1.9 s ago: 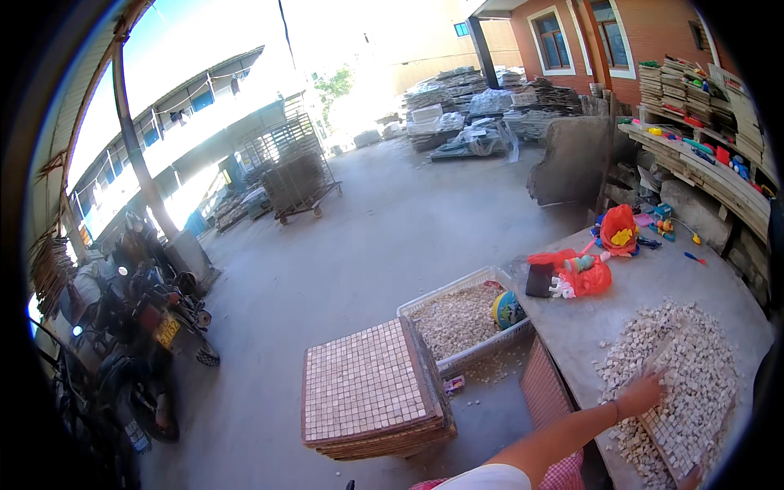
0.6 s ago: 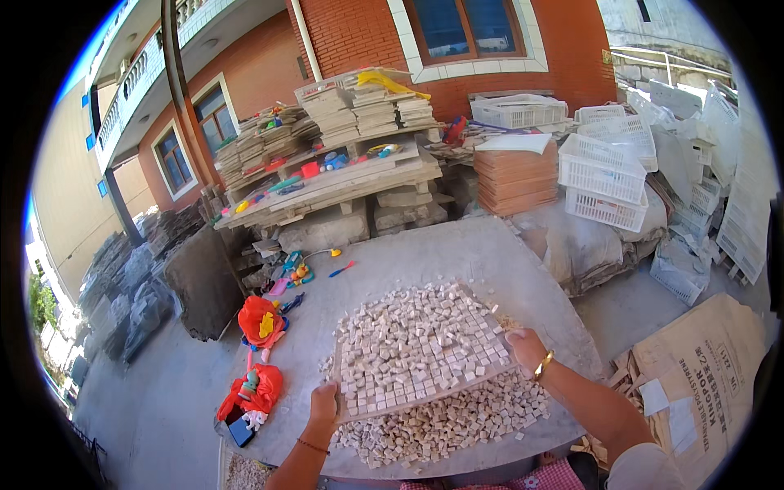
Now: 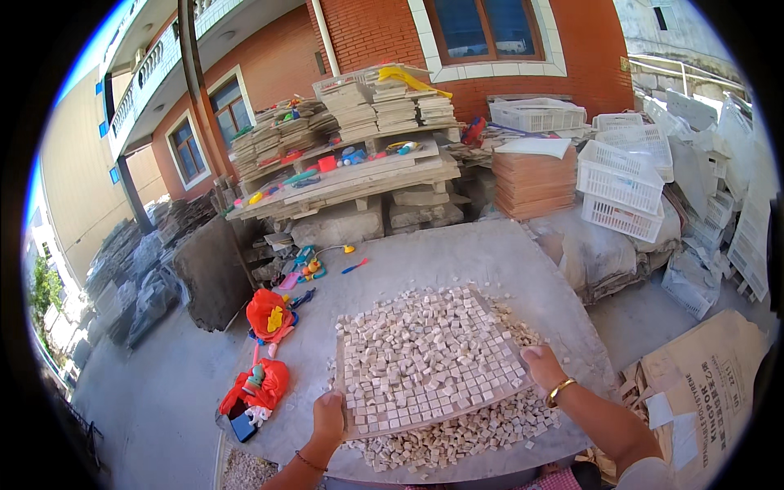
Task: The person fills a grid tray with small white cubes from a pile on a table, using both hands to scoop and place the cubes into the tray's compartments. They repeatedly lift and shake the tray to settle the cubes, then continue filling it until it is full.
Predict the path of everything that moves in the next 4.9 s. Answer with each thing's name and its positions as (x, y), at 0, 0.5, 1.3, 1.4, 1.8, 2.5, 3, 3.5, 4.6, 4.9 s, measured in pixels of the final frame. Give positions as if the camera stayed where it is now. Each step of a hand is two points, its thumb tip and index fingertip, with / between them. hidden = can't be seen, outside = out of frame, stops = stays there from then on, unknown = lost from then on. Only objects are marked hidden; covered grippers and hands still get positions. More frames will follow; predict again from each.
square grid tray of white cubes: (429, 365) (429, 360) (441, 375) (441, 389) (463, 473) outside outside outside (506, 480) (506, 480)
left hand: (336, 384)/(346, 394) (338, 386)/(349, 396) (355, 411)/(364, 421) (356, 424)/(364, 433) outside outside outside outside outside outside/(567, 483)
right hand: (516, 348)/(512, 357) (515, 336)/(513, 346) (533, 362)/(533, 370) (540, 378)/(538, 386) (577, 470)/(580, 479) outside outside (602, 473)/(598, 474) outside outside

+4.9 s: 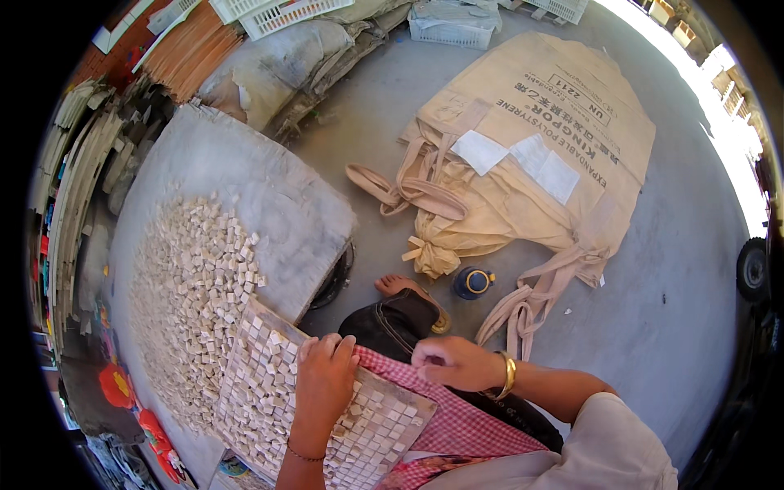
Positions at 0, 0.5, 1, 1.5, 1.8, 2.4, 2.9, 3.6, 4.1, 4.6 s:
left hand: (354, 359)/(351, 339) (436, 382)/(413, 373) (351, 412)/(349, 391) (333, 422)/(333, 419) (334, 409)/(334, 408) (335, 404)/(338, 402) (340, 400)/(343, 397) (343, 397)/(345, 393) stops
right hand: (426, 369)/(424, 365) (444, 423)/(437, 415) (404, 405)/(355, 339) (357, 392)/(336, 390) (354, 379)/(328, 377) (344, 373)/(309, 375) (338, 372)/(306, 364) (340, 370)/(308, 369) (341, 371)/(305, 365) (345, 382)/(304, 365)

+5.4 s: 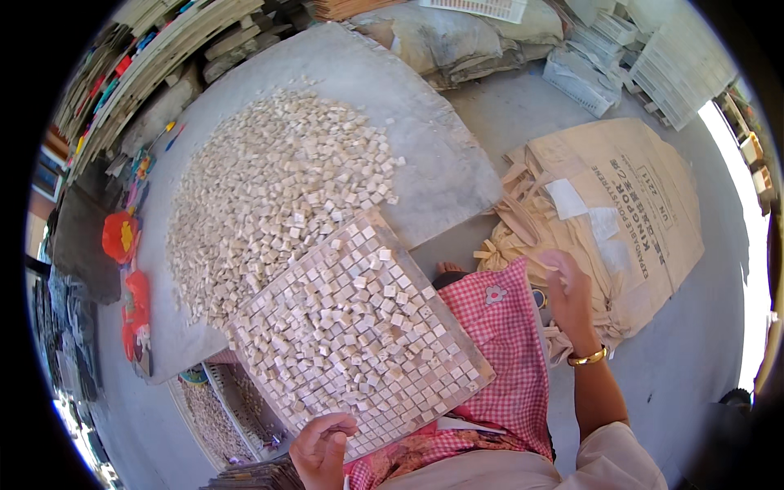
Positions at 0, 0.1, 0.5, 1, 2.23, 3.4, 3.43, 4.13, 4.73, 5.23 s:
left hand: (341, 427)/(339, 414) (314, 438)/(311, 426) (314, 455)/(313, 445) (403, 412)/(405, 405) (421, 387)/(420, 383) (417, 384)/(418, 380) (417, 384)/(418, 380) (427, 365)/(428, 351) (422, 367)/(427, 366) (434, 375)/(438, 375)
right hand: (550, 274)/(544, 259) (550, 290)/(545, 277) (480, 360)/(476, 352) (464, 361)/(465, 357) (454, 366)/(448, 357) (472, 357)/(469, 343) (478, 353)/(477, 337) (465, 363)/(468, 355) (463, 366)/(457, 357) (447, 386)/(440, 372)

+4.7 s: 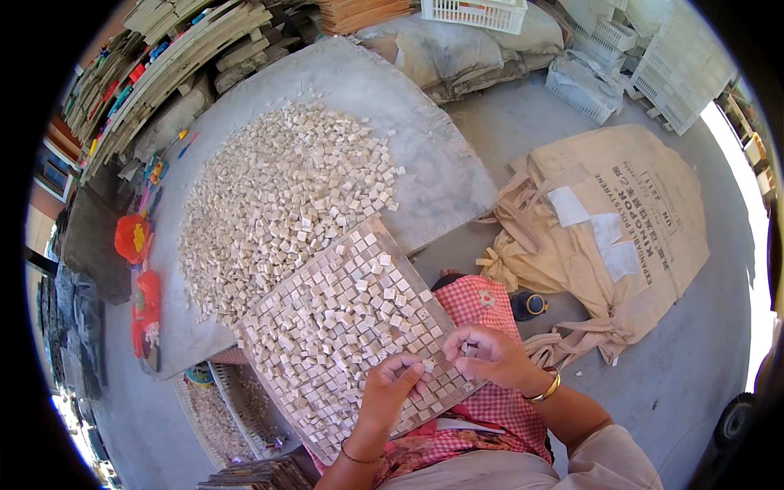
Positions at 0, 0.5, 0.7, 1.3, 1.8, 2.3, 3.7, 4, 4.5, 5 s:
left hand: (420, 364)/(425, 364) (431, 373)/(435, 374) (425, 370)/(429, 370) (418, 384)/(418, 383) (414, 385)/(413, 382) (402, 387)/(404, 386) (423, 365)/(423, 354) (427, 362)/(424, 361) (365, 365)/(367, 359) (357, 388)/(360, 387)
right hand: (458, 363)/(453, 354) (443, 383)/(436, 369) (452, 379)/(445, 366) (457, 367)/(453, 360) (445, 371)/(440, 362) (450, 379)/(443, 366) (465, 365)/(463, 357) (462, 367)/(461, 359) (450, 367)/(439, 355) (448, 362)/(440, 351)

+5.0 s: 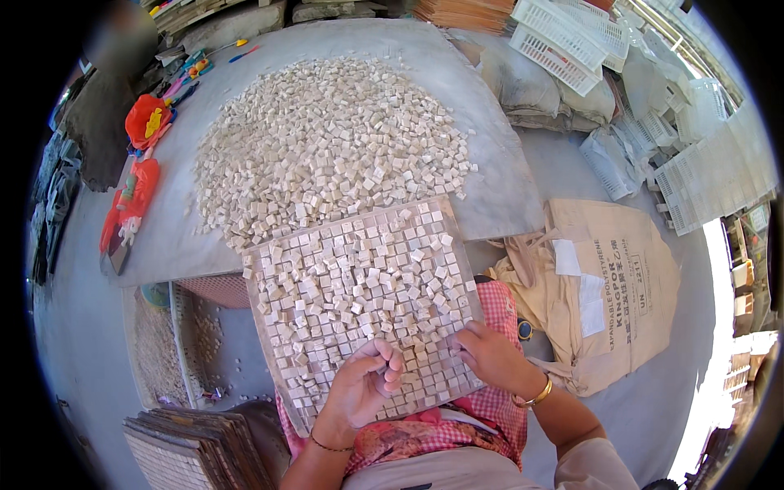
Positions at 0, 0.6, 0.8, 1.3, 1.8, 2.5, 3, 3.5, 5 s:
left hand: (382, 356)/(386, 357) (370, 357)/(369, 358) (369, 357)/(368, 357) (369, 361)/(371, 358) (379, 381)/(386, 379) (419, 402)/(420, 400) (422, 401)/(422, 400) (430, 390)/(449, 401) (397, 385)/(410, 399)
right hand: (459, 354)/(456, 342) (458, 346)/(453, 341) (461, 351)/(454, 345) (455, 351)/(449, 346) (477, 368)/(475, 362) (475, 394)/(483, 384) (468, 394)/(479, 386) (449, 432)/(450, 414) (467, 369)/(465, 359)

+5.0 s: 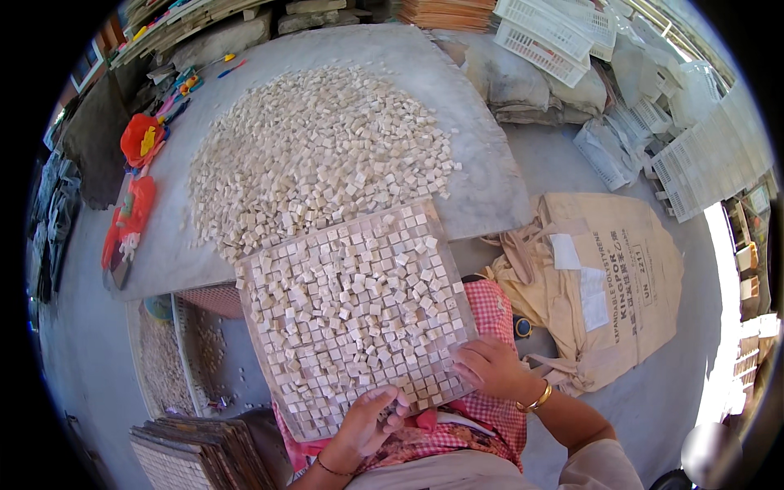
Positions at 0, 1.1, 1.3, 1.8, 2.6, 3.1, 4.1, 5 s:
left hand: (390, 388)/(403, 401) (370, 388)/(383, 402) (362, 388)/(375, 398) (422, 411)/(436, 403) (394, 406)/(406, 416) (396, 404)/(413, 415) (395, 409)/(405, 415) (418, 356)/(419, 341)
right hand: (460, 370)/(457, 360) (458, 372)/(458, 369) (457, 374)/(458, 370) (446, 411)/(444, 394) (436, 385)/(434, 372) (414, 400)/(409, 398) (445, 341)/(443, 326) (450, 379)/(452, 372)

